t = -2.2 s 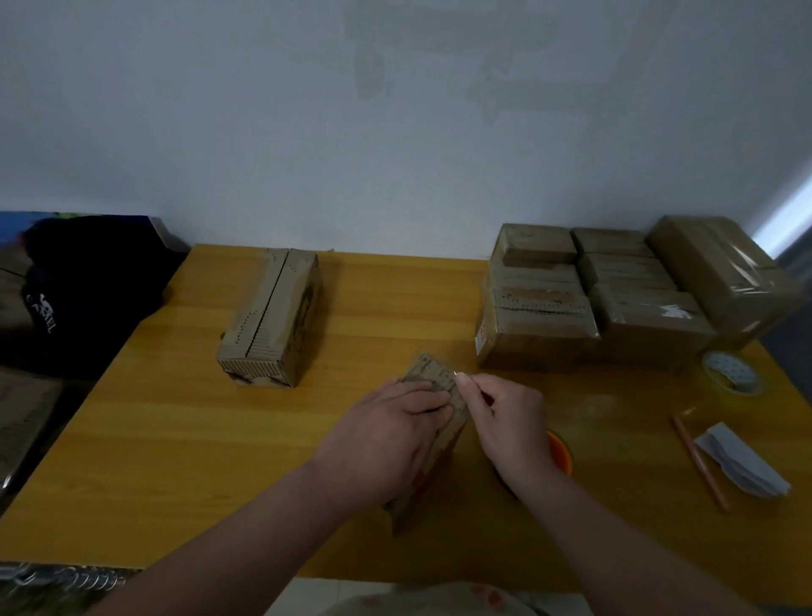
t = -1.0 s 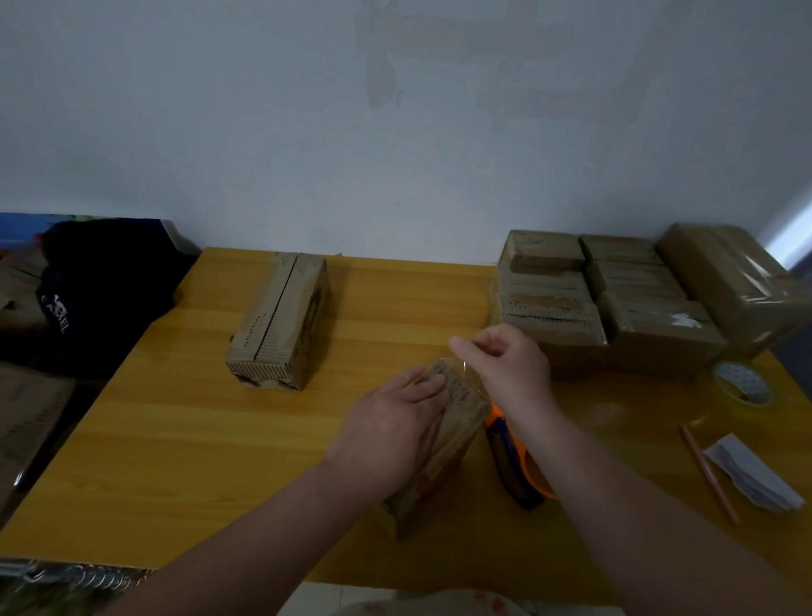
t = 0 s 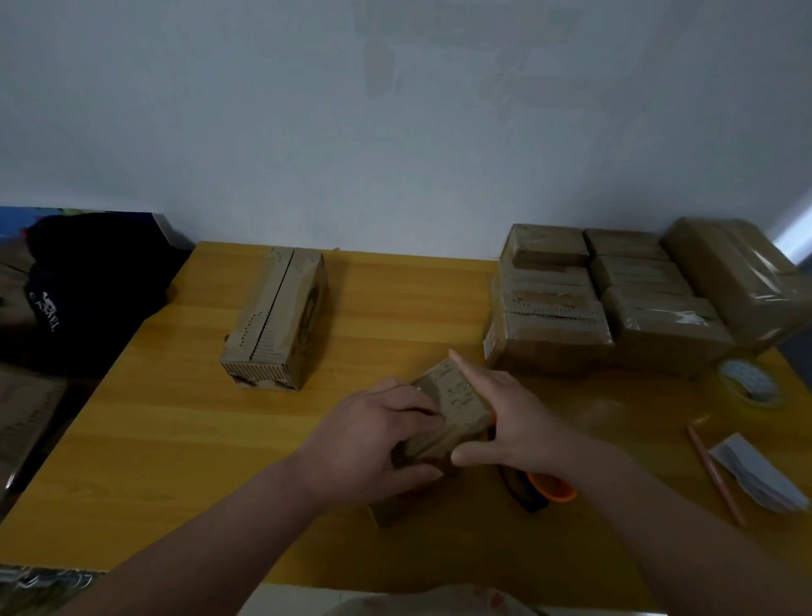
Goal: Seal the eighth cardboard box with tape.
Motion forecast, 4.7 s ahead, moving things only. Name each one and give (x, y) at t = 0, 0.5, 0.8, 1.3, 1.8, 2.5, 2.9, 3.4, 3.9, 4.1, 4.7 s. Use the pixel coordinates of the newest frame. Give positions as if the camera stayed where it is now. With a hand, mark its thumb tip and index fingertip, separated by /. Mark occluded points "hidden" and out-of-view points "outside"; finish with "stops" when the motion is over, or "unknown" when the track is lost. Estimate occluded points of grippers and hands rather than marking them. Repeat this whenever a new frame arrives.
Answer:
cardboard box with red print: (431, 441) (426, 452) (428, 447) (421, 446) (408, 435) (436, 400) (433, 393) (431, 383) (431, 390) stops
orange and blue tape dispenser: (534, 472) (534, 472) (534, 472) (534, 472) (534, 472) (534, 472) (534, 472) (546, 463) (636, 444) hidden hidden
left hand: (442, 473)/(440, 421) (440, 471)/(441, 421) (443, 473)/(441, 424) (434, 450)/(433, 405) (413, 418)/(398, 311) (430, 409)/(413, 340) (433, 462)/(425, 362) (421, 423)/(444, 373) (437, 369)/(435, 333) (432, 331)/(436, 341) (430, 360)/(435, 369)
right hand: (440, 456)/(448, 348) (433, 490)/(432, 358) (436, 475)/(444, 344) (459, 473)/(443, 381) (468, 421)/(470, 347) (431, 395)/(481, 333) (477, 408)/(482, 387) (521, 464)/(524, 429) (518, 407)/(563, 357) (529, 432)/(547, 361) (521, 446)/(531, 364)

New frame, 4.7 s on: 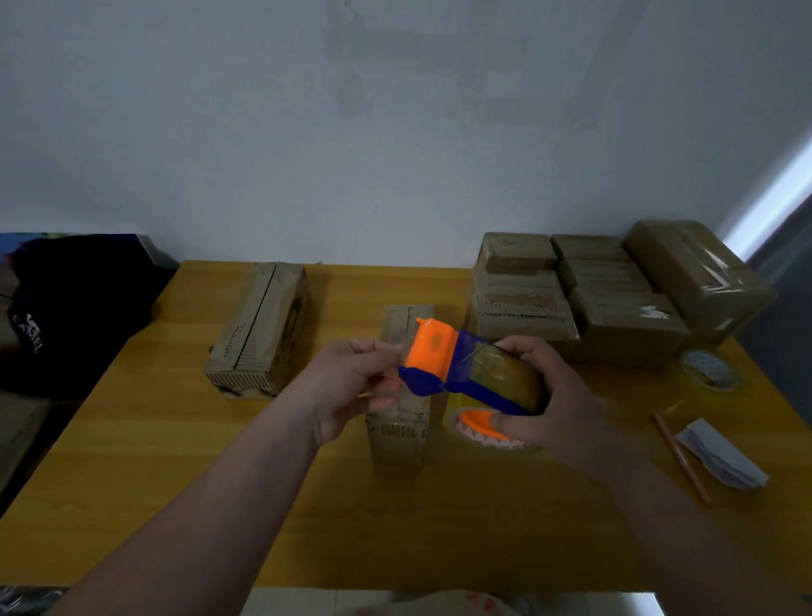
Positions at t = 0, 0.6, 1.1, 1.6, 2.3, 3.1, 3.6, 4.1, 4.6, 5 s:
cardboard box with red print: (401, 387) (401, 387) (401, 387) (401, 387) (401, 373) stops
orange and blue tape dispenser: (476, 378) (509, 412) (477, 414) (468, 413) (466, 412) (509, 409) (483, 418) (494, 437) (514, 462) (513, 424)
left hand: (402, 354)/(406, 362) (349, 390)/(343, 398) (352, 407)/(338, 431) (363, 415)/(360, 437) (402, 452)/(362, 373) (389, 472)/(404, 396) (387, 462)/(405, 397) (381, 450)/(406, 396) (374, 454)/(406, 398) (384, 425)/(392, 404)
right hand: (484, 425)/(491, 351) (518, 457)/(495, 380) (486, 453)/(466, 386) (480, 456)/(464, 393) (477, 458)/(463, 391) (515, 461)/(495, 389) (492, 455)/(467, 406) (499, 441)/(469, 411) (504, 467)/(478, 419) (523, 442)/(499, 394)

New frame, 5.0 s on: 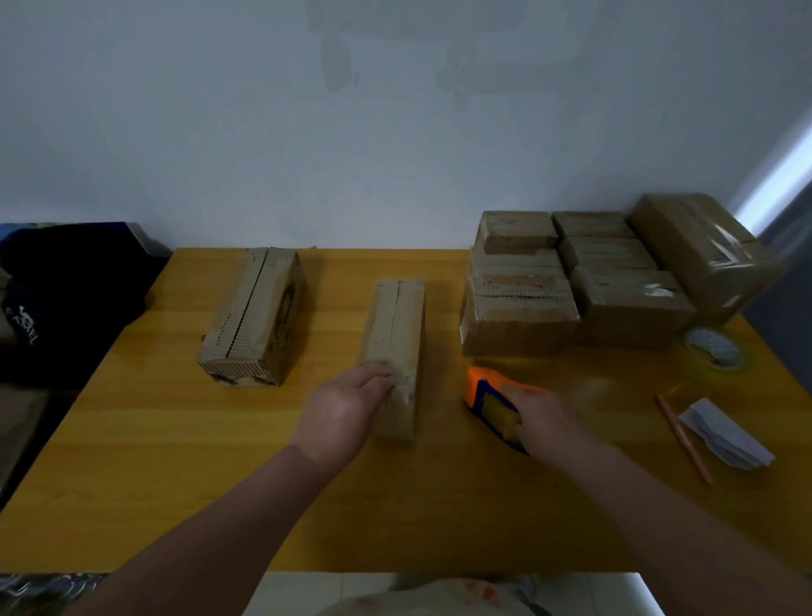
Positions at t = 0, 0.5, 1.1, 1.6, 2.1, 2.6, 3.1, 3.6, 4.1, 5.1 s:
cardboard box with red print: (392, 358) (375, 409) (391, 425) (392, 425) (391, 421) (395, 423) (407, 419) (411, 423) (406, 420) (413, 423)
orange and blue tape dispenser: (509, 408) (509, 434) stops
left hand: (377, 411)/(384, 390) (379, 304)/(391, 316) (400, 361)/(387, 334) (396, 360)/(388, 337) (398, 358)/(389, 337) (400, 356)/(379, 316) (409, 369)/(405, 371) (420, 380)/(413, 384) (427, 417)/(419, 377) (430, 428)/(424, 394)
right hand: (520, 425)/(495, 377) (462, 367)/(454, 339) (428, 352)/(422, 342) (429, 350)/(429, 344) (415, 333)/(430, 352) (399, 326)/(401, 326) (415, 316)/(400, 330) (401, 323)/(421, 340) (430, 387)/(433, 331) (437, 431)/(423, 326)

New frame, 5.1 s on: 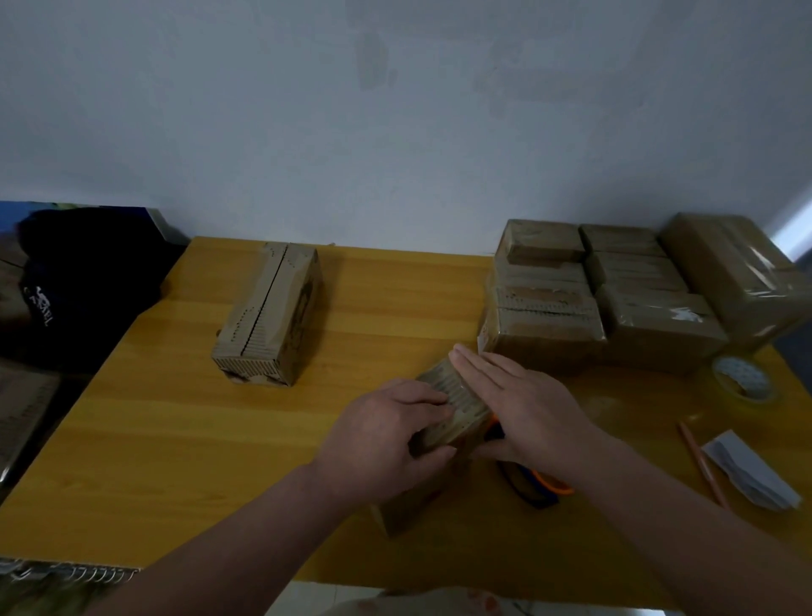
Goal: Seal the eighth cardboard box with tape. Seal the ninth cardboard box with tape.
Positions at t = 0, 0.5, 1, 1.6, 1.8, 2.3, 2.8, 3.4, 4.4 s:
cardboard box with red print: (434, 442) (432, 440) (428, 445) (421, 379) (410, 346) (471, 254) (474, 262) (471, 256) (474, 273)
cardboard box with black print: (266, 314) (266, 314) (266, 314) (266, 314) (266, 314) (266, 297) (274, 302) (285, 309) (412, 410)
orange and blue tape dispenser: (530, 470) (530, 470) (530, 470) (530, 470) (530, 470) (530, 470) (530, 470) (530, 470) (555, 409)
left hand: (454, 451)/(447, 412) (455, 448)/(451, 410) (453, 444)/(448, 406) (440, 402)/(421, 317) (420, 416)/(425, 323) (314, 331)/(300, 291) (292, 340)/(273, 302) (303, 354)/(268, 312) (369, 458)/(387, 401)
right hand: (458, 451)/(449, 342) (471, 478)/(445, 353) (477, 470)/(448, 367) (465, 325)/(467, 353) (441, 297)/(437, 336) (456, 258)/(487, 219) (452, 265)/(476, 237) (452, 270)/(475, 243) (569, 414)/(580, 394)

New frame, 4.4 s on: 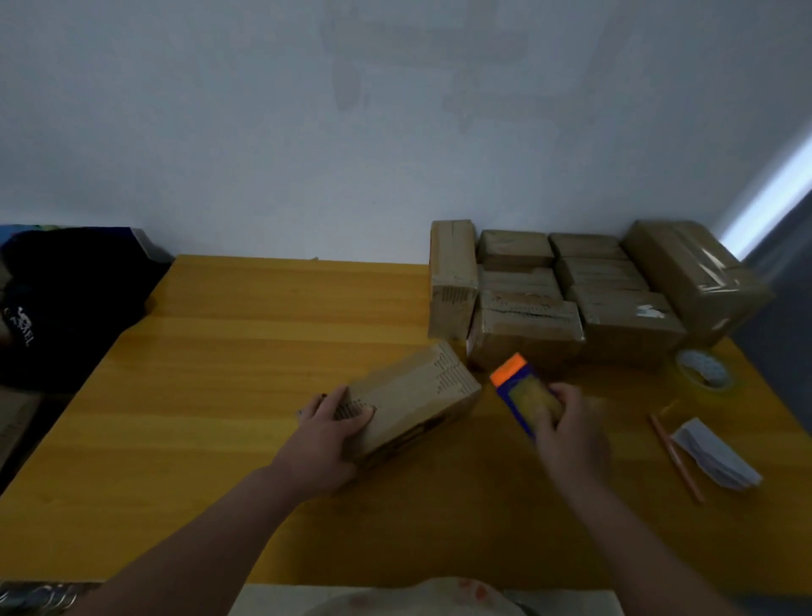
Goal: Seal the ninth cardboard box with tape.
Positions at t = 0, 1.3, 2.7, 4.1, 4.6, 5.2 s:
cardboard box with black print: (393, 406) (409, 461) (409, 461) (450, 448) (448, 452) (462, 457)
orange and blue tape dispenser: (529, 400) (438, 412) (418, 427) (499, 444) (490, 444) (543, 451)
left hand: (355, 458)/(371, 402) (371, 390)/(382, 415) (322, 416)/(319, 439) (401, 459)/(361, 390) (459, 474)/(416, 405) (491, 476)/(442, 412)
right hand: (542, 405)/(552, 385) (444, 456)/(448, 386) (431, 449)/(413, 392) (524, 478)/(496, 411) (512, 467)/(491, 409) (575, 483)/(542, 417)

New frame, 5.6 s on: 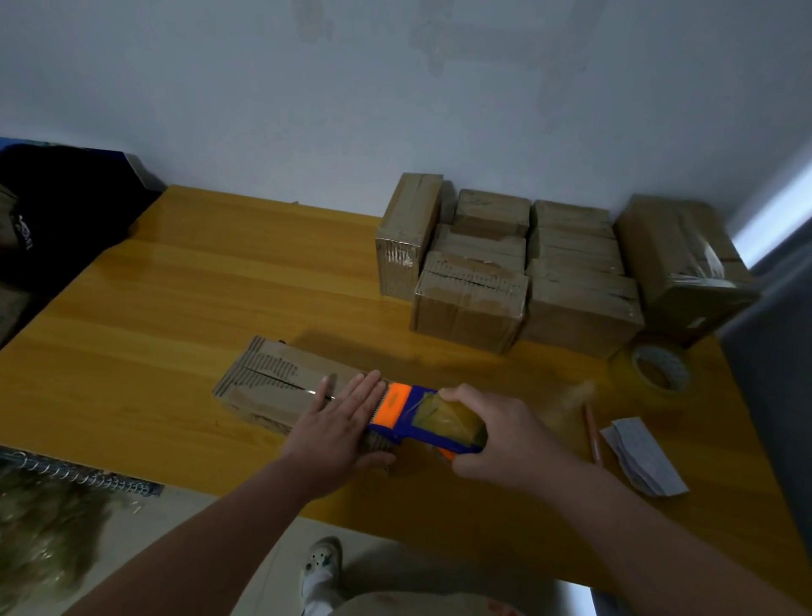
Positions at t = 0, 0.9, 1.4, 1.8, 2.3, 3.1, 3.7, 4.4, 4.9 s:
cardboard box with black print: (308, 399) (317, 399) (313, 398) (309, 398) (296, 389) (291, 341) (292, 332) (266, 332) (266, 332)
orange and blue tape dispenser: (429, 419) (457, 429) (461, 444) (443, 417) (433, 417) (359, 359) (330, 349) (301, 362) (332, 401)
left hand: (395, 449)/(374, 392) (396, 453)/(386, 373) (398, 455)/(384, 374) (297, 382)/(248, 346) (401, 432)/(359, 356) (263, 403)/(322, 377) (279, 386)/(307, 357) (264, 348)/(264, 351) (223, 343)/(215, 360)
right hand: (446, 456)/(433, 386) (454, 439)/(441, 398) (449, 439)/(450, 407) (429, 409)/(441, 372) (411, 404)/(436, 363) (352, 397)/(372, 337) (326, 394)/(347, 328) (293, 411)/(322, 337) (345, 433)/(334, 354)

